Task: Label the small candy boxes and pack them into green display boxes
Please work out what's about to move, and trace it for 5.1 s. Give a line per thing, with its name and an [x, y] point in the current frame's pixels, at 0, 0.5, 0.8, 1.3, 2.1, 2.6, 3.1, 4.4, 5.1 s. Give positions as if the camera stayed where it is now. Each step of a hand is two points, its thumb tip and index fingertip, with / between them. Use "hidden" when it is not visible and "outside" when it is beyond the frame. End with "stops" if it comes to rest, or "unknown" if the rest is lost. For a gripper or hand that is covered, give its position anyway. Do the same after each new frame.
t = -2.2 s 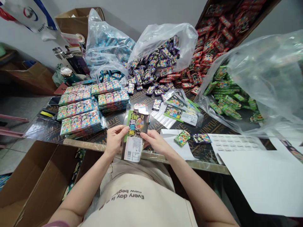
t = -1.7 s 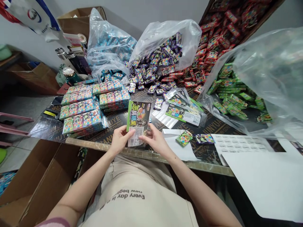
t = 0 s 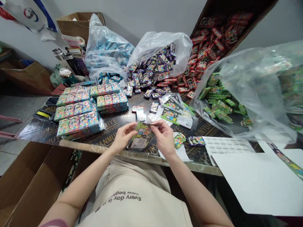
clear sleeve with green printed card: [142, 135] [138, 136] [140, 137] [139, 138] [135, 129] [127, 137] [124, 135] stops
small blue candy box: [140, 114] [140, 114] [140, 114] [140, 114] [140, 114] [140, 114] [138, 125] [142, 134] [143, 131]
left hand: [139, 130]/[140, 125] [137, 129]/[137, 124] [140, 134]/[139, 131] [137, 129]/[139, 130] [118, 123]/[115, 120] [135, 148]/[137, 131] [140, 125]/[136, 130] [132, 144]/[138, 128] [134, 144]/[140, 124]
right hand: [150, 125]/[152, 125] [149, 125]/[147, 123] [149, 134]/[146, 130] [146, 128]/[145, 128] [146, 132]/[147, 128] [141, 121]/[137, 109] [143, 133]/[145, 118] [143, 145]/[143, 131] [144, 143]/[142, 130]

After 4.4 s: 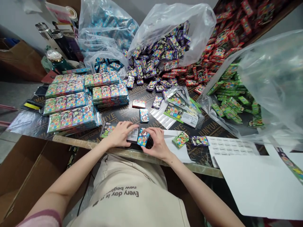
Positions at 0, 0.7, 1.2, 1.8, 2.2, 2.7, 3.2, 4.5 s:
clear sleeve with green printed card: [121, 132] [121, 133] [124, 133] [128, 130] [124, 134] [124, 132] [124, 132] [127, 134]
small purple candy box: [157, 102] [157, 102] [157, 102] [157, 102] [157, 102] [150, 129] [149, 128] hidden
small red candy box: [139, 104] [139, 104] [139, 104] [139, 104] [139, 104] [139, 104] [139, 104] [136, 123]
left hand: [130, 143]/[138, 126] [133, 142]/[140, 122] [137, 142]/[145, 121] [140, 137]/[142, 115] [141, 141]/[143, 127] [147, 129]/[145, 123] [143, 135]/[140, 121] [132, 115]/[134, 117]
right hand: [143, 145]/[143, 130] [144, 143]/[142, 129] [149, 144]/[145, 129] [145, 136]/[143, 122] [155, 107]/[156, 93] [153, 119]/[142, 127] [148, 136]/[148, 120] [139, 115]/[133, 121]

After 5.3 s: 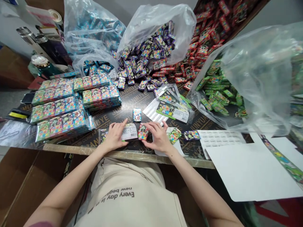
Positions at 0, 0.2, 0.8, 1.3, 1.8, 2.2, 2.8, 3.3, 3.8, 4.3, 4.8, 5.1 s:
clear sleeve with green printed card: [119, 134] [124, 133] [131, 123] [124, 133] [118, 136] [118, 136] [118, 136] [124, 134] [136, 135] [134, 137] [135, 139] [136, 140]
small green candy box: hidden hidden hidden [221, 101] [152, 128] [131, 139] [138, 143] [144, 135] [139, 119] [136, 123] [136, 124] [136, 126]
left hand: [127, 142]/[128, 119] [128, 142]/[128, 119] [139, 129]/[141, 116] [130, 140]/[135, 126] [149, 128]/[146, 122] [134, 133]/[138, 131] [141, 144]/[140, 140] [128, 145]/[131, 120] [129, 126]/[131, 123] [128, 123]/[129, 118] [133, 127]/[131, 126] [133, 126]/[133, 126]
right hand: [144, 139]/[143, 124] [142, 142]/[143, 122] [201, 101]/[215, 93] [213, 107]/[212, 103] [154, 128]/[153, 120] [134, 154]/[137, 129] [138, 155]/[142, 131] [142, 144]/[147, 123] [146, 114]/[146, 110] [145, 119]/[148, 113] [142, 127]/[140, 125] [141, 124]/[140, 124]

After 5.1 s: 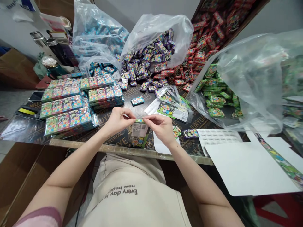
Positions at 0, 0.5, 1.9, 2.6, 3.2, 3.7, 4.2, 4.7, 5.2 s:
clear sleeve with green printed card: [139, 133] [141, 135] [143, 138] [143, 137] [141, 137] [138, 138] [140, 138] [119, 120] [129, 123]
small green candy box: [176, 131] [176, 131] [161, 134] stops
left hand: [136, 120]/[136, 121] [140, 124]/[137, 125] [143, 130]/[148, 130] [144, 129]/[148, 129] [138, 128]/[143, 130] [136, 130]/[137, 134] [140, 130]/[143, 128] [123, 134]/[137, 126] [140, 120]/[142, 116]
right hand: [143, 119]/[142, 119] [146, 125]/[145, 123] [162, 134]/[160, 122] [170, 126]/[168, 128] [161, 119]/[162, 121] [136, 128]/[141, 127] [139, 126]/[139, 117] [171, 124]/[170, 123] [172, 125]/[171, 125]

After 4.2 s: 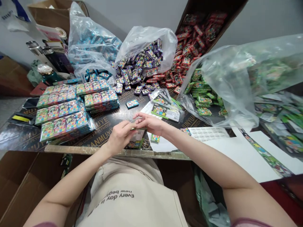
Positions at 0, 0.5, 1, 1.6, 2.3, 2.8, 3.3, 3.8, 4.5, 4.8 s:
clear sleeve with green printed card: [136, 137] [116, 122] [126, 124] [131, 131] [130, 131] [129, 132] [127, 131] [124, 132] [127, 130] [121, 99]
left hand: [136, 130]/[138, 128] [120, 136]/[133, 127] [135, 121]/[137, 117] [133, 118]/[129, 117] [131, 116]/[127, 116] [129, 121]/[128, 120] [126, 122]/[128, 124] [125, 122]/[126, 123] [130, 131]/[127, 126] [113, 106]/[118, 98]
right hand: [134, 126]/[134, 118] [165, 125]/[164, 124] [166, 126]/[166, 125] [167, 126]/[164, 125] [168, 130]/[165, 131] [140, 117]/[144, 105] [138, 114]/[137, 111] [122, 119]/[130, 121] [137, 110]/[137, 109] [150, 112]/[150, 111]

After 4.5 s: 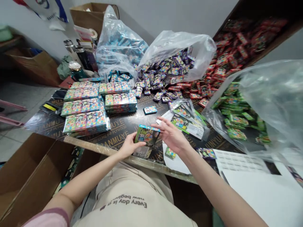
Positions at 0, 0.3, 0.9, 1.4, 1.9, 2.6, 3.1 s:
clear sleeve with green printed card: [145, 140] [145, 106] [126, 100] stops
small green candy box: [170, 153] [170, 153] [170, 153] [170, 153] [196, 151] [193, 152] [193, 152]
small white sticker backing sheet: [178, 159] [178, 159] [178, 159] [178, 159] [181, 157] outside hidden
left hand: [147, 141]/[145, 135] [135, 112]/[141, 104] [143, 141]/[144, 129] [133, 113]/[132, 110] [166, 142]/[165, 141] [171, 165]/[174, 151] [168, 163]/[168, 153]
right hand: [160, 121]/[158, 118] [173, 125]/[172, 122] [170, 133]/[170, 129] [173, 143]/[176, 129] [189, 155]/[197, 141] outside outside

